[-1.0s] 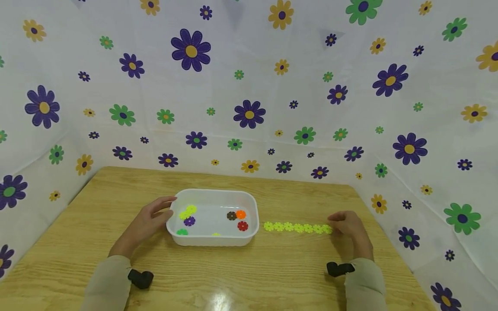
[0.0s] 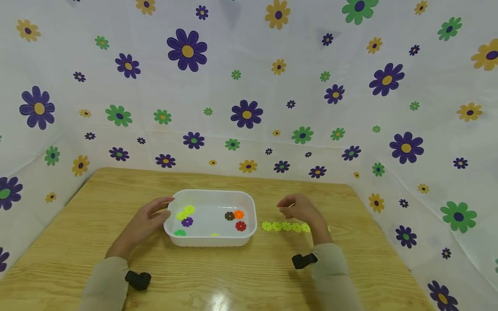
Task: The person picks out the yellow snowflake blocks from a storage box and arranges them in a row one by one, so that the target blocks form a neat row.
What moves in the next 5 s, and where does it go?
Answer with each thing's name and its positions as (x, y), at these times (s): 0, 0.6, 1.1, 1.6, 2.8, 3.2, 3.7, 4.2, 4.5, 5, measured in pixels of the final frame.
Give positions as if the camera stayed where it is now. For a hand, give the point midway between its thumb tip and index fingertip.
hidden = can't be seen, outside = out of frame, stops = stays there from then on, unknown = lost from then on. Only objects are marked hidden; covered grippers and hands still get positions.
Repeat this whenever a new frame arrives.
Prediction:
yellow snowflake block: (189, 210) (189, 210) (189, 210) (189, 210) (187, 210) (186, 214) (187, 218) (189, 221) (190, 220) (203, 212)
right hand: (280, 207) (261, 201) (242, 201) (222, 204) (187, 213) (187, 215) (191, 217) (193, 220) (193, 219) (204, 212)

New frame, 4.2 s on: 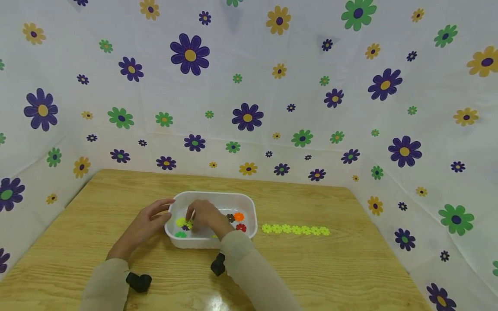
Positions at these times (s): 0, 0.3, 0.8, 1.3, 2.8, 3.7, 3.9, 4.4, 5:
yellow snowflake block: (189, 223) (191, 221) (204, 214) (225, 207) (296, 209) (323, 213) (327, 214) (333, 222) (334, 228)
right hand: (194, 222) (194, 221) (205, 213) (225, 207) (295, 207) (320, 213) (325, 214) (331, 220) (333, 227)

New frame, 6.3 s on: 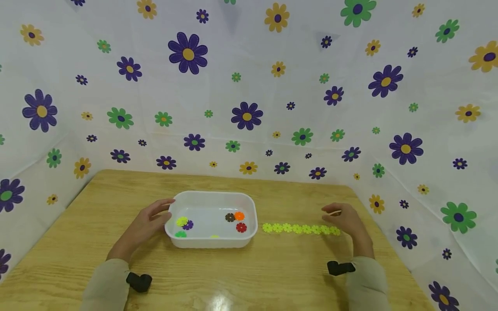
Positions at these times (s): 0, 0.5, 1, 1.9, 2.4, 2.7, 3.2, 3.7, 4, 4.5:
right hand: (322, 212) (284, 202) (252, 200) (201, 213) (190, 216) (187, 218) (186, 220) (186, 221) (185, 218) (193, 210)

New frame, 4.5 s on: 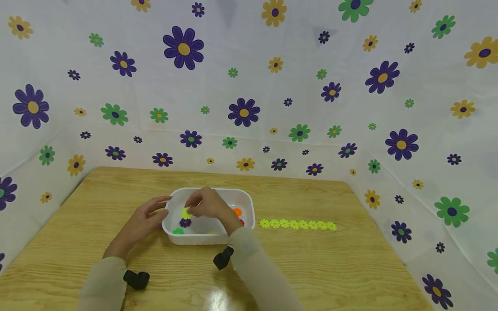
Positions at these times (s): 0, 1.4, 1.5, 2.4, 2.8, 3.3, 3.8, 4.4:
yellow snowflake block: (187, 213) (258, 207) (262, 207) (288, 210) (303, 209) (318, 211) (330, 214) (339, 223)
right hand: (190, 208) (260, 202) (263, 202) (290, 204) (304, 203) (319, 207) (333, 211) (341, 217)

